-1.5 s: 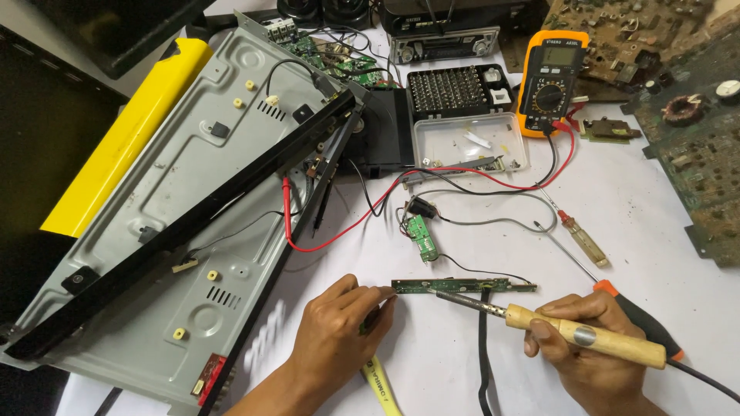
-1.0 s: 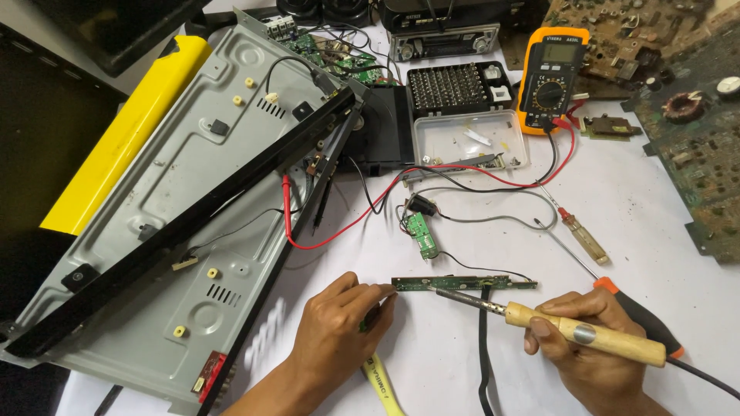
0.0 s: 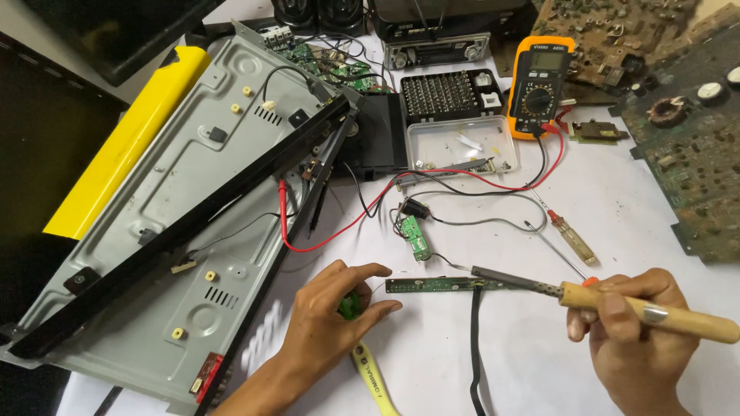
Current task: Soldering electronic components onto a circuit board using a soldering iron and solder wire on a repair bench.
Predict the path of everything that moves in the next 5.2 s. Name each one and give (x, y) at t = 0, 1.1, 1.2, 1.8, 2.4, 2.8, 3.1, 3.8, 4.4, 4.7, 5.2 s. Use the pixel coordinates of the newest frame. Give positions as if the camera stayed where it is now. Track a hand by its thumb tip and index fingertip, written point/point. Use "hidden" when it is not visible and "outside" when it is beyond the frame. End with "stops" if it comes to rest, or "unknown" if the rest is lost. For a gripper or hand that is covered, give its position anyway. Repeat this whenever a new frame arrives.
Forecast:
wooden-handled soldering iron: (595, 299) (591, 288) (585, 288) (586, 284) (621, 273) (709, 245) (737, 232) (710, 245) (698, 245) (694, 244) (683, 241)
long narrow green circuit board with ribbon cable: (456, 284) (454, 235) (455, 236) (453, 247) (467, 250) (472, 247) (439, 240) (418, 310) (420, 309) (433, 318) (467, 336)
green spool of solder wire: (349, 306) (369, 243) (370, 246) (369, 250) (373, 251) (377, 252) (381, 253) (335, 351) hidden hidden hidden
small green circuit board with wires: (415, 238) (409, 213) (408, 210) (408, 210) (408, 210) (408, 210) (400, 216) (387, 226) (386, 228) (386, 216) (390, 219)
left hand: (399, 307)/(386, 276) (393, 239)/(391, 237) (393, 242)/(391, 237) (390, 246)/(389, 244) (447, 249)/(464, 227) (449, 253)/(438, 256) (433, 241)/(421, 247) (363, 356)/(348, 300) (375, 344)/(384, 318) (371, 330)/(389, 312) (406, 337)/(421, 324)
right hand: (609, 291)/(614, 298) (606, 280)/(614, 287) (596, 280)/(604, 287) (597, 278)/(604, 282) (646, 268)/(647, 277) outside outside outside outside outside/(735, 261) (739, 249)/(725, 258)

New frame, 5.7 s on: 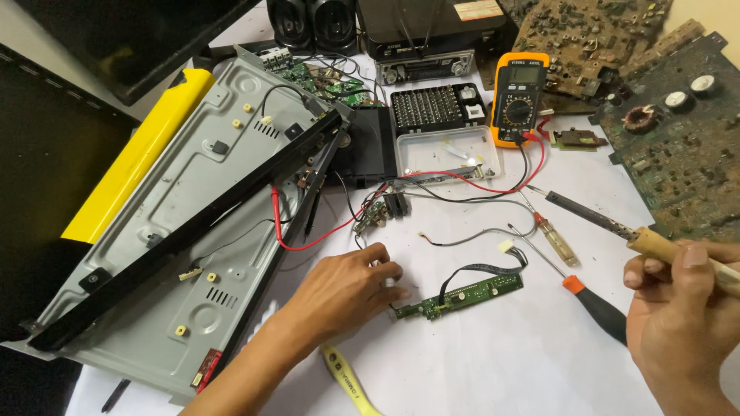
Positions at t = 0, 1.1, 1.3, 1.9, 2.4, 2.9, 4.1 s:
wooden-handled soldering iron: (650, 243) (643, 243) (642, 244) (639, 242) (633, 243) stops
long narrow green circuit board with ribbon cable: (460, 297) (441, 302) (441, 302) (442, 298) (433, 254) (442, 245) (443, 267)
left hand: (405, 297)/(389, 285) (344, 302)/(345, 279) (333, 346)/(314, 352) (383, 313)/(382, 309) (377, 277)/(383, 269) (375, 272)/(397, 263) (396, 274)/(418, 257)
right hand: (697, 247)/(692, 256) (685, 245)/(674, 253) (685, 245)/(675, 253) (682, 246)/(673, 254) (674, 247)/(666, 254) (679, 243)/(669, 250) (671, 245)/(666, 255)

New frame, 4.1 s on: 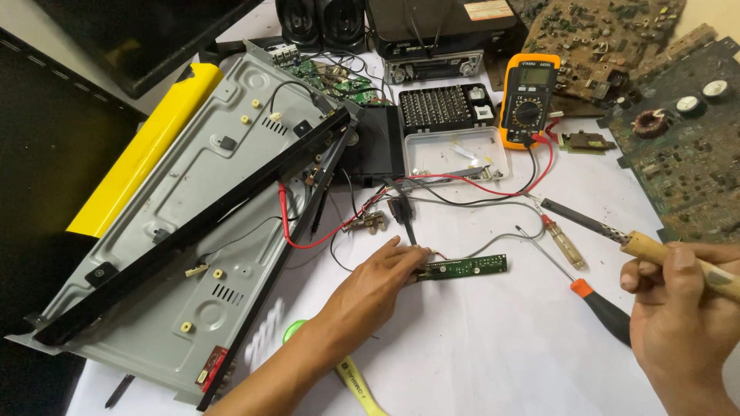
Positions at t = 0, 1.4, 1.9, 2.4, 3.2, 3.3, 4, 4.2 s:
wooden-handled soldering iron: (643, 246) (640, 251) (635, 253) (616, 261) (606, 266) (602, 275) (608, 268) (602, 278)
long narrow green circuit board with ribbon cable: (451, 268) (447, 273) (420, 279) (421, 282) (427, 279) (430, 278) (409, 286) (405, 288)
green spool of solder wire: (296, 333) (296, 333) (296, 333) (305, 339) (396, 269) (401, 262) (409, 269) (412, 271)
left hand: (404, 274)/(426, 257) (388, 297)/(385, 271) (356, 291)/(361, 279) (327, 360)/(315, 310) (419, 272)/(414, 273) (425, 264)/(422, 264) (422, 300)/(430, 295) (422, 288)/(421, 287)
right hand: (682, 249)/(678, 259) (672, 248)/(669, 258) (661, 251)/(661, 258) (652, 253)/(631, 262) (638, 260)/(614, 264) (634, 270)/(614, 271) (644, 258)/(625, 267) (636, 269)/(618, 275)

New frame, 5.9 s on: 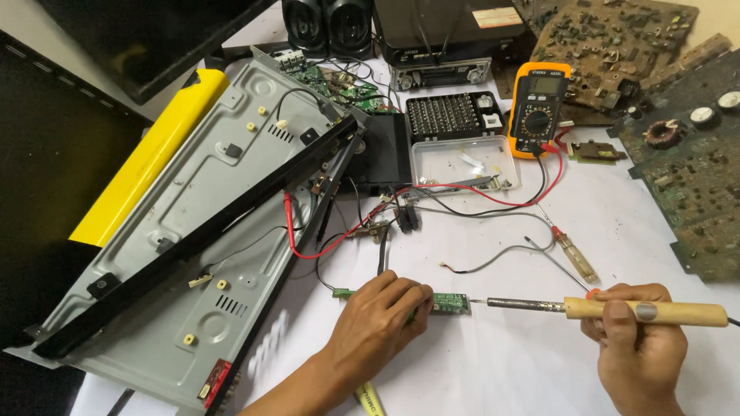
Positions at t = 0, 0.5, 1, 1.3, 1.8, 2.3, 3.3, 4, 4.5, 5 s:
wooden-handled soldering iron: (597, 310) (593, 311) (587, 310) (585, 309) (582, 307) (583, 308) (583, 306) (589, 304) (580, 267) (587, 293)
right hand: (616, 299)/(609, 302) (610, 300)/(608, 309) (602, 299)/(602, 306) (600, 298)/(597, 304) (597, 296)/(594, 306) (595, 297)/(595, 308) (596, 297)/(597, 307) (607, 295)/(601, 299) (616, 275)/(592, 260) (611, 286)/(595, 289)

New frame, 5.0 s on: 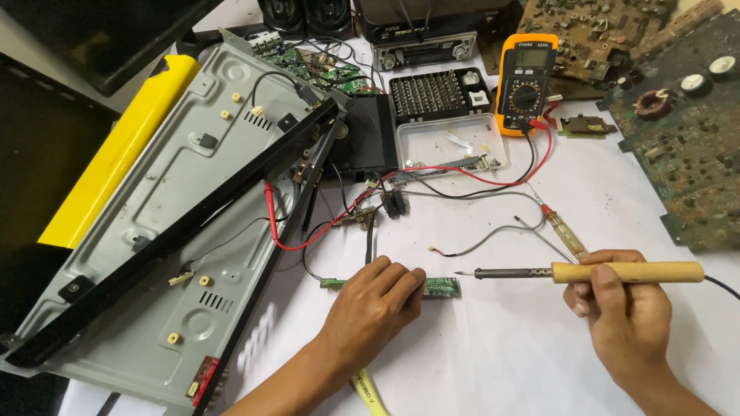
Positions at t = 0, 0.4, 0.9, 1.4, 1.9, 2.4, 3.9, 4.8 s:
right hand: (602, 264)/(586, 268) (590, 268)/(577, 272) (587, 268)/(575, 271) stops

